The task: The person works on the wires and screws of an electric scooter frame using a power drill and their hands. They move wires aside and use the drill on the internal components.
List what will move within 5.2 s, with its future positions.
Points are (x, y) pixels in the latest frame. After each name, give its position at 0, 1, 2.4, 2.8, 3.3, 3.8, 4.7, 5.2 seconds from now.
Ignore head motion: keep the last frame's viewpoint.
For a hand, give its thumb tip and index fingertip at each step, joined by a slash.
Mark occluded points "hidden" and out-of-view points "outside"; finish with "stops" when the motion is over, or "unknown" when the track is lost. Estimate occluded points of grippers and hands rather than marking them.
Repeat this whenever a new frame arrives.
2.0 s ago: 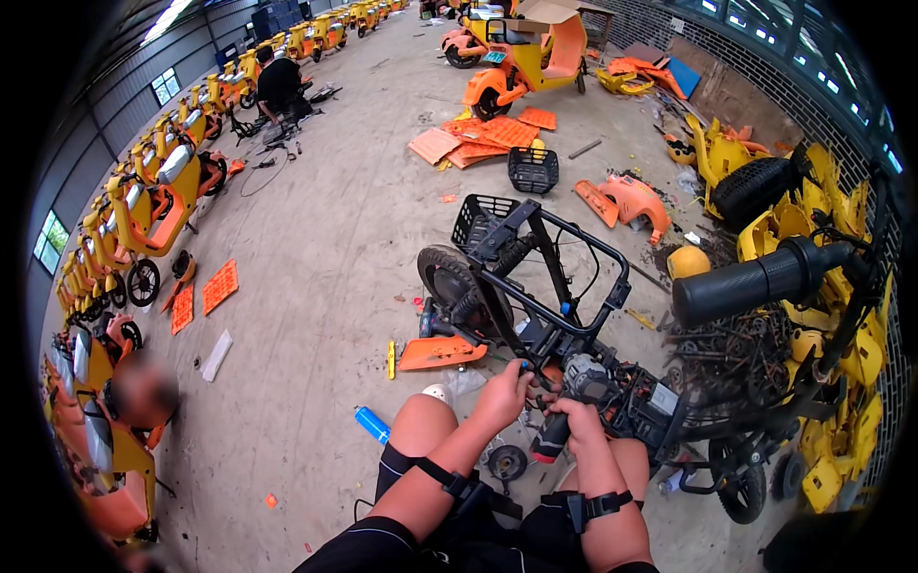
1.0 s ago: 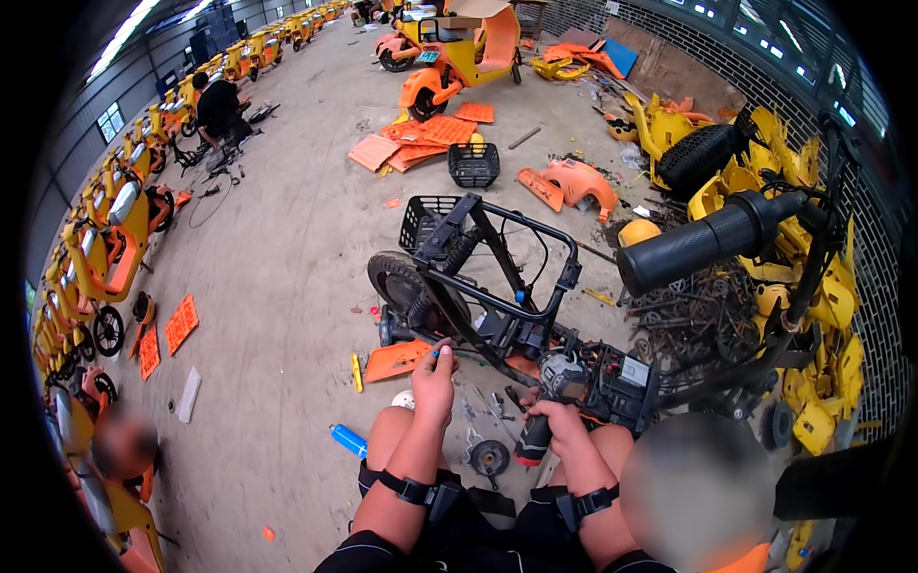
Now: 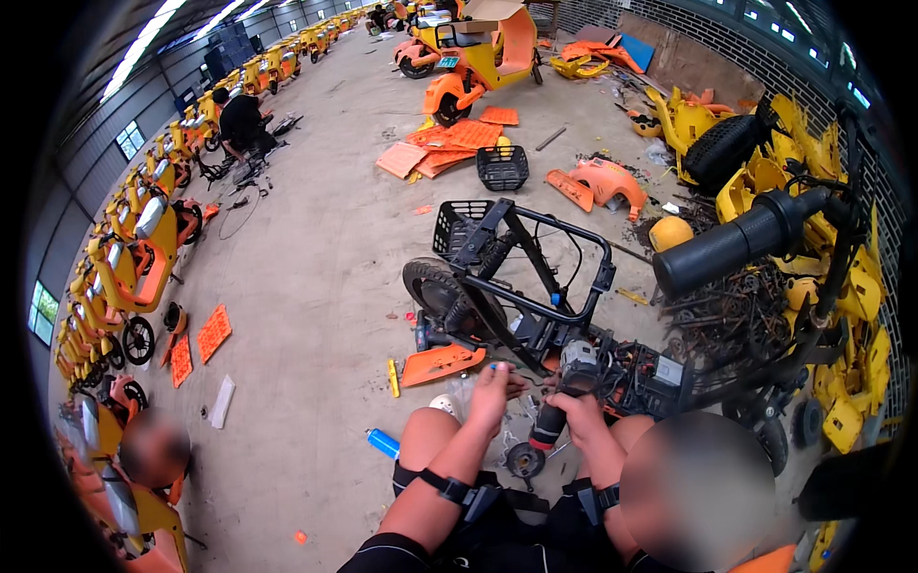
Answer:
grey and black cordless power drill: (568, 387) (486, 369) (491, 368) (497, 368) (501, 359) (495, 356) (566, 380) (583, 381)
left hand: (500, 364)/(512, 369) (480, 358)/(494, 353) (478, 363)/(497, 356) (488, 369)/(507, 360) (490, 362)/(507, 352) (480, 361)/(493, 349) (536, 378)/(533, 374) (513, 361)/(520, 360)

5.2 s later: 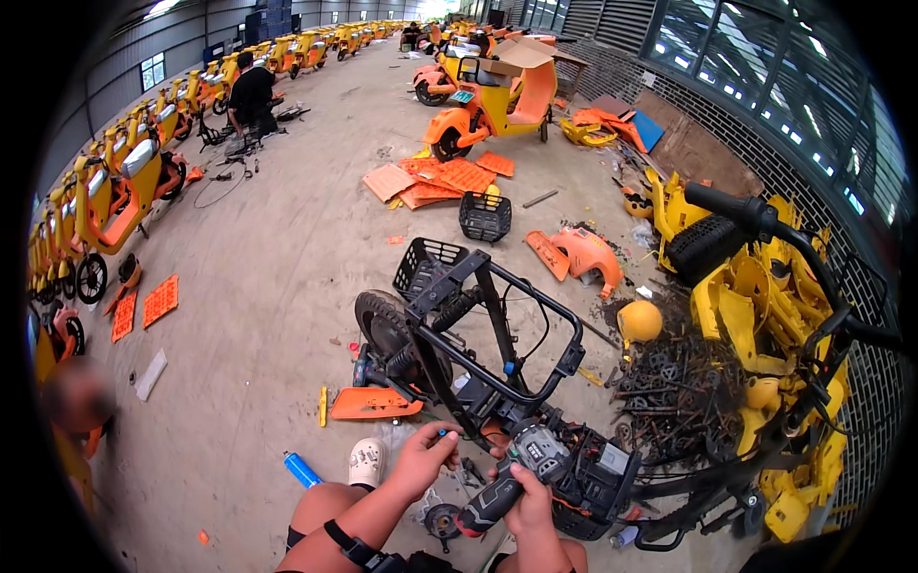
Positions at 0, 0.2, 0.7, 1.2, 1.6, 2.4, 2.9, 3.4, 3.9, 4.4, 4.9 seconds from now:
grey and black cordless power drill: (525, 467) (521, 467) (501, 469) (498, 468) (496, 463) (481, 466) (490, 467) stops
black cable with blue connector: (453, 430) (453, 431) (449, 421) (436, 407) (452, 394) (435, 402) (440, 406) stops
left hand: (453, 432)/(460, 431) (437, 429)/(451, 428) (441, 433)/(450, 424) (434, 409)/(441, 404) (449, 404)/(452, 396) (436, 409)/(439, 400) (437, 407)/(446, 403) (436, 400)/(449, 401) (435, 400)/(448, 404) (438, 402)/(452, 399) (442, 405)/(451, 404)
right hand: (515, 467)/(514, 447) (507, 471)/(510, 448) (488, 483)/(488, 449) (482, 480)/(479, 445) (479, 477)/(476, 444) (464, 481)/(461, 448) (472, 485)/(468, 451) (475, 484)/(472, 448) (473, 488)/(471, 447) (476, 487)/(473, 450) (475, 489)/(468, 461)

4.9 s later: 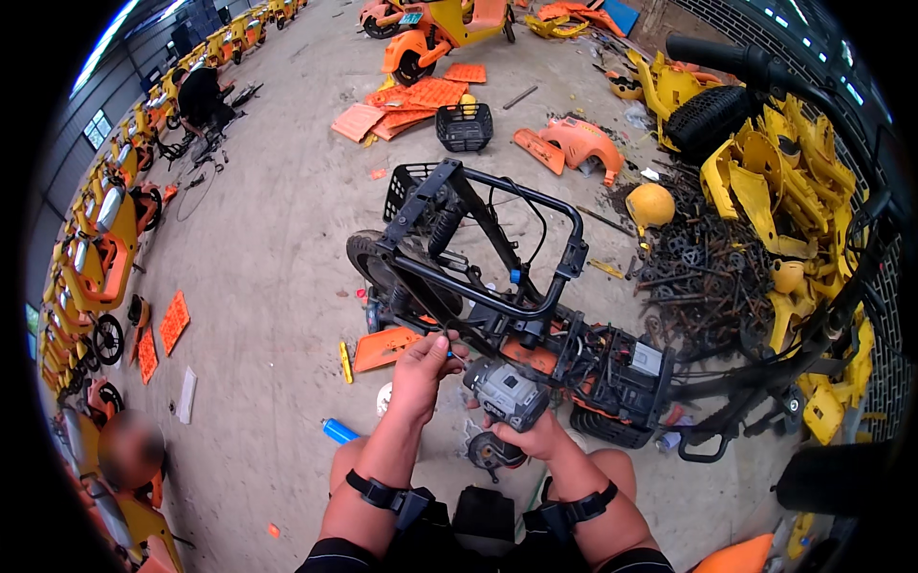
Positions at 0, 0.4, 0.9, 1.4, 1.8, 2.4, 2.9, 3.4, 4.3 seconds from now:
grey and black cordless power drill: (506, 397) (504, 395) (498, 399) (492, 398) (496, 388) (492, 399) (501, 418) (504, 425) (523, 397)
black cable with blue connector: (446, 341) (454, 339) (456, 341) (449, 338) (447, 330) (439, 340) (445, 354) (449, 359) (448, 345)
left hand: (442, 338)/(454, 335) (450, 340)/(460, 338) (454, 342)/(464, 340) (444, 337)/(455, 337) (440, 331)/(450, 331) (436, 341)/(445, 344) (448, 359)/(454, 357) (453, 365)/(457, 367) (450, 349)/(453, 354)
right hand: (494, 427)/(481, 396) (493, 429)/(490, 389) (493, 433)/(502, 379) (483, 430)/(490, 377) (482, 416)/(476, 386) (480, 426)/(470, 395) (487, 445)/(478, 406) (491, 451)/(483, 411) (504, 417)/(502, 376)

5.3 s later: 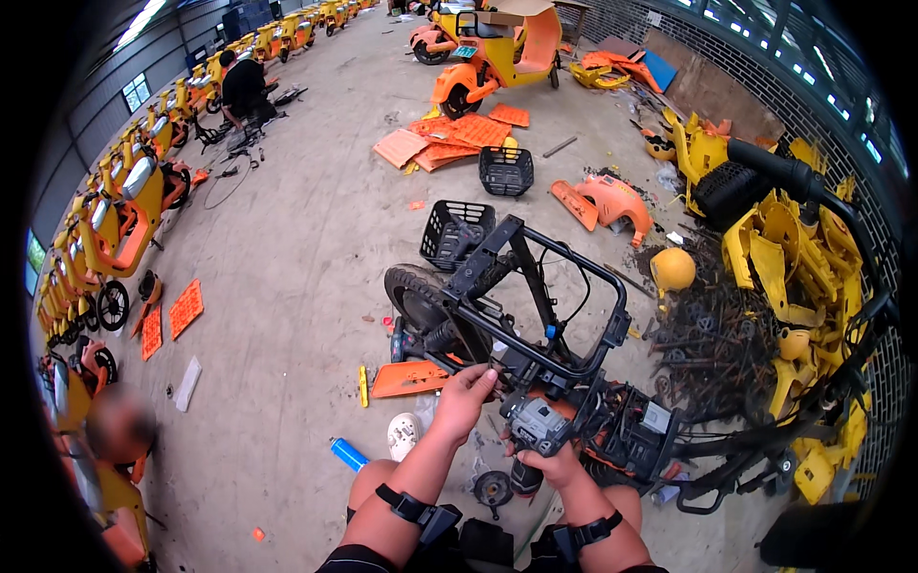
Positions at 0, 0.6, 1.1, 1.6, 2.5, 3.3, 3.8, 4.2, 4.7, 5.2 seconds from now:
grey and black cordless power drill: (536, 430) (543, 444) (544, 452) (553, 437) (533, 420) (538, 429) (544, 444) (550, 448) (560, 457) (567, 466)
black cable with blue connector: (495, 370) (498, 385) (498, 390) (507, 378) (485, 364) (486, 374) (493, 389) (502, 389) (512, 389) (519, 393)
left hand: (493, 372)/(498, 369) (499, 390)/(504, 386) (501, 395)/(504, 391) (508, 383)/(510, 380) (486, 369)/(491, 373) (488, 381)/(494, 384) (496, 395)/(501, 396) (504, 394)/(509, 393) (508, 390)/(521, 389) (515, 396)/(527, 392)
right hand: (522, 457)/(515, 420) (530, 471)/(523, 431) (530, 477)/(524, 439) (539, 464)/(532, 425) (521, 446)/(513, 410) (531, 454)/(518, 418) (534, 467)/(526, 437) (540, 472)/(531, 440) (544, 483)/(543, 443) (542, 498)/(548, 452)

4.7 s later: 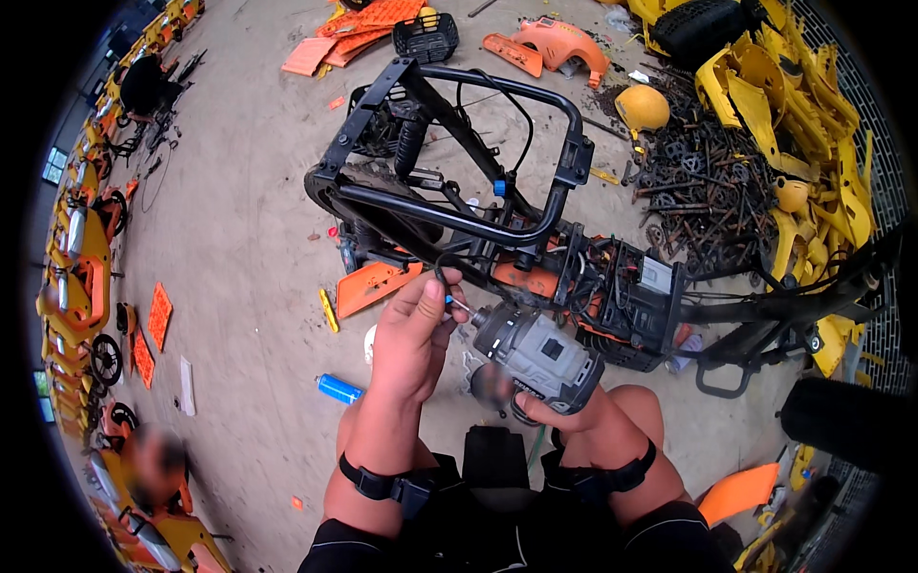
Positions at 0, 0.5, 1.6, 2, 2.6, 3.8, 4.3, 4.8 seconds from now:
grey and black cordless power drill: (535, 358) (549, 366) (552, 397) (555, 371) (537, 351) (589, 294) (634, 277) (601, 292)
black cable with blue connector: (440, 278) (450, 281) (451, 290) (455, 292) (526, 365) (533, 344) (561, 341) (551, 382)
left hand: (432, 281)/(456, 274) (443, 288)/(466, 277) (433, 299)/(465, 287) (448, 302)/(465, 286) (512, 400)/(526, 383) (505, 373)/(520, 366) (537, 369)/(550, 361) (520, 417)/(542, 408)
right hand: (521, 398)/(508, 342) (524, 417)/(519, 351) (529, 440)/(531, 359) (520, 411)/(530, 346) (523, 343)/(512, 344) (596, 277)/(581, 258) (642, 269)/(628, 241) (595, 284)/(579, 273)

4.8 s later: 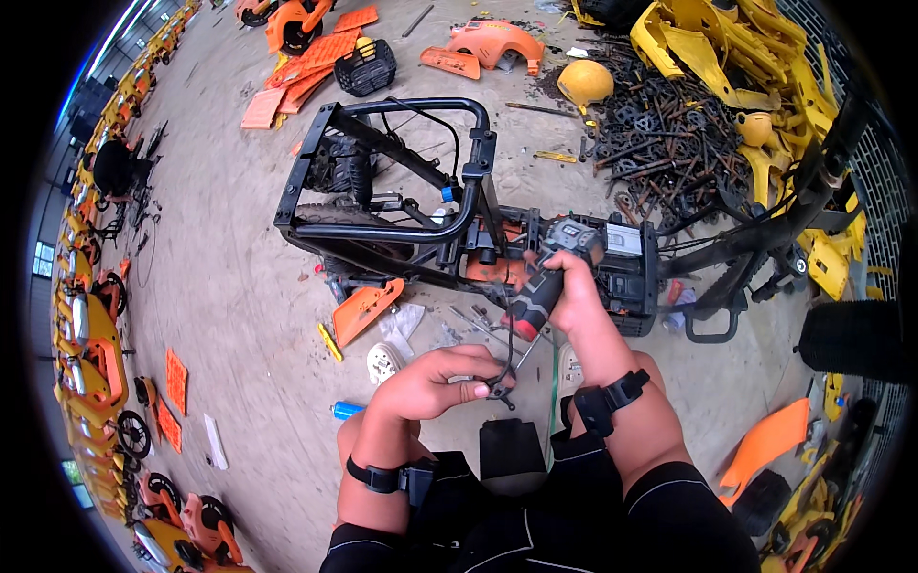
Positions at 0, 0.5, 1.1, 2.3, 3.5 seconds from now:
grey and black cordless power drill: (555, 268) (579, 256) (588, 253) (545, 276) (487, 330)
black cable with blue connector: (509, 358) (502, 334) (524, 339) (335, 335) (353, 298)
left hand: (487, 396)/(506, 384) (488, 364)/(499, 352) (498, 369)/(510, 358) (347, 372)/(345, 352) (349, 306)/(356, 297)
right hand: (547, 261)/(531, 255) (578, 247)/(565, 229) (591, 247)/(577, 217) (539, 282)/(528, 247) (482, 362)/(451, 320)

